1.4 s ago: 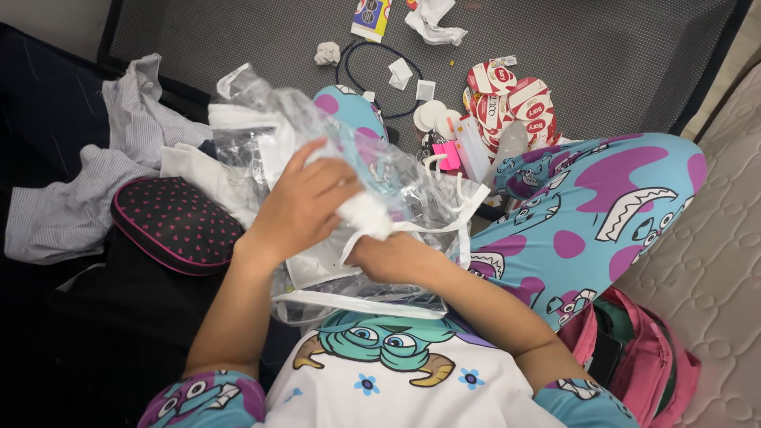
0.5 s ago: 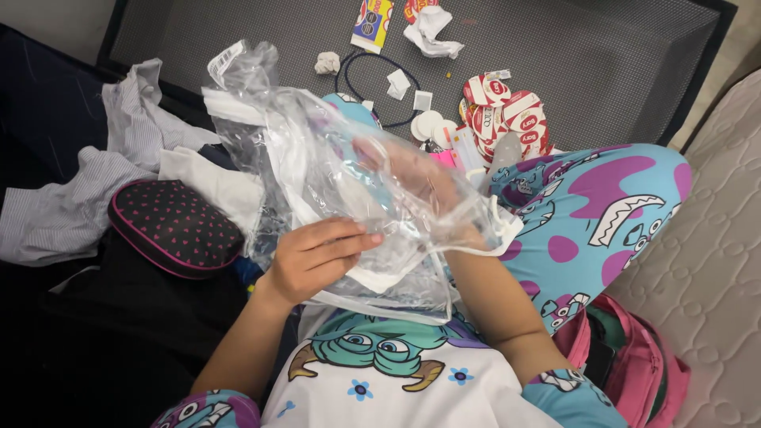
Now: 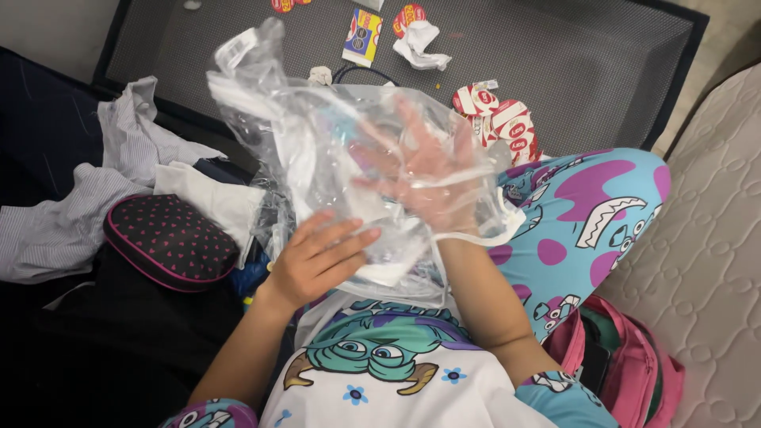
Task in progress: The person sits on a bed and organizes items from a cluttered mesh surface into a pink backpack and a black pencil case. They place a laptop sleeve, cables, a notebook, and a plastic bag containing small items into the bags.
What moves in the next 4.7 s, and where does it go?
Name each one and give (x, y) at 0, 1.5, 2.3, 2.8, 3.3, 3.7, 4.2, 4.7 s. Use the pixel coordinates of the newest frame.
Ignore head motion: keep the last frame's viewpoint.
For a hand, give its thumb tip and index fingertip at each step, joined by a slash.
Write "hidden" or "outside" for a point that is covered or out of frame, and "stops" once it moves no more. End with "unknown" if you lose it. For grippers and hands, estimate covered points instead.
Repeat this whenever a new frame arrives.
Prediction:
clear plastic zipper bag with white trim: (363, 172) (422, 173) (432, 174) (394, 189) (292, 141) (290, 149) (291, 150) (302, 126)
left hand: (358, 260)/(354, 259) (305, 132)/(296, 98) (286, 186)/(276, 183) (276, 146)/(275, 166) (144, 147)/(150, 135) (170, 185)/(144, 177) (298, 209)/(298, 184) (230, 195)/(237, 180)
right hand: (470, 122)/(395, 100) (507, 144)/(375, 91) (590, 136)/(555, 102) (440, 124)/(354, 147) (425, 143)/(359, 147) (359, 195)/(357, 147) (320, 191)/(327, 128) (414, 126)/(419, 120)

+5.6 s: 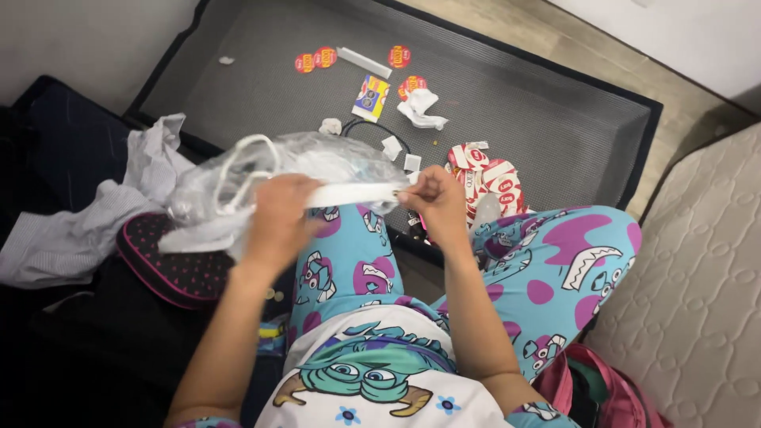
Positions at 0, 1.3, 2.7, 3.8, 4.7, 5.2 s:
clear plastic zipper bag with white trim: (285, 188) (210, 235) (294, 208) (330, 225) (344, 249) (337, 226)
left hand: (327, 228)/(322, 187) (297, 231)/(303, 218) (323, 195)/(308, 168) (320, 219)/(296, 188) (308, 266)/(275, 246) (247, 241)/(280, 220)
right hand: (400, 197)/(417, 190) (376, 196)/(395, 188) (329, 228)/(328, 188) (326, 257)/(329, 207) (408, 221)/(411, 222) (381, 200)/(377, 197)

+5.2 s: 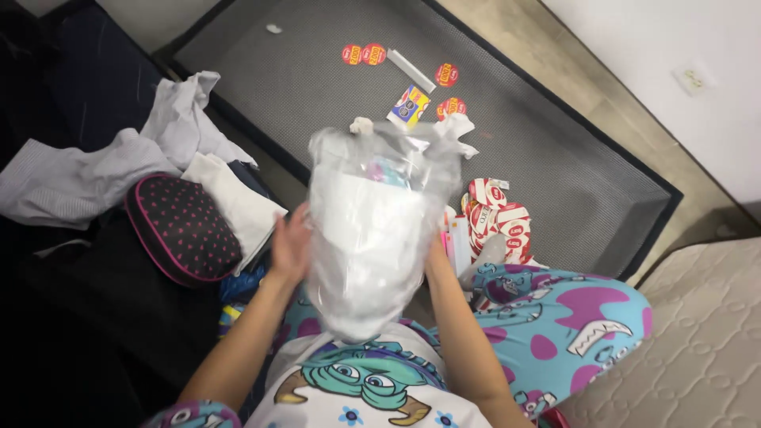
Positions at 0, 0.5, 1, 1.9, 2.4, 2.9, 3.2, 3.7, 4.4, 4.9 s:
clear plastic zipper bag with white trim: (375, 232) (353, 247) (331, 240) (308, 261) (114, 296) (113, 346) (103, 350) (16, 406) hidden hidden
left hand: (277, 214)/(314, 202) (302, 245)/(312, 237) (356, 232)/(348, 196) (304, 275)/(259, 268) (136, 332)/(135, 314) (210, 337)/(152, 341) (196, 340)/(130, 344) (205, 308)/(139, 274) (450, 340)/(484, 314) (450, 387)/(486, 369)
right hand: (418, 215)/(413, 209) (379, 223)/(389, 212) (334, 257)/(340, 216) (340, 272)/(349, 222) (217, 310)/(191, 266) (237, 354)/(191, 339) (233, 361)/(191, 345) (282, 322)/(267, 290) (440, 345)/(454, 316) (438, 388)/(453, 361)

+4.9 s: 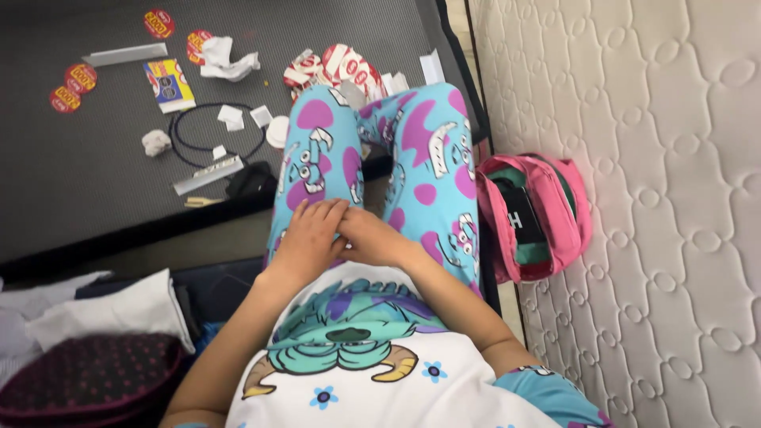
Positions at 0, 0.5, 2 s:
left hand: (341, 242)/(344, 202) (349, 267)/(357, 229) (332, 182)/(325, 164)
right hand: (336, 252)/(322, 225) (342, 279)/(334, 257) (363, 203)/(392, 149)

